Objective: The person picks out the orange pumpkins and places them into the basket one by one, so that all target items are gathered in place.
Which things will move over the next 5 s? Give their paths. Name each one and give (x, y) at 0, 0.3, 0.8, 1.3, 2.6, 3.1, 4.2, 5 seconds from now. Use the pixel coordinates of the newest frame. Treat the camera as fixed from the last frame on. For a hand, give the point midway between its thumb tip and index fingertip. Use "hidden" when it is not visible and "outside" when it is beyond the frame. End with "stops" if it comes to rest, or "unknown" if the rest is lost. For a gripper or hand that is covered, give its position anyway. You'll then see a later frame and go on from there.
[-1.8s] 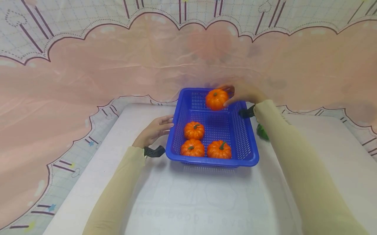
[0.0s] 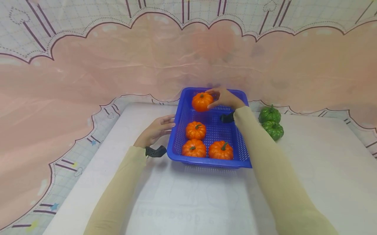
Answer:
small orange pumpkin: (202, 102) (201, 103) (202, 105) (201, 106) (202, 112) (202, 113) (200, 113) (199, 114)
right hand: (202, 100) (201, 101) (201, 104) (200, 105) (202, 110) stops

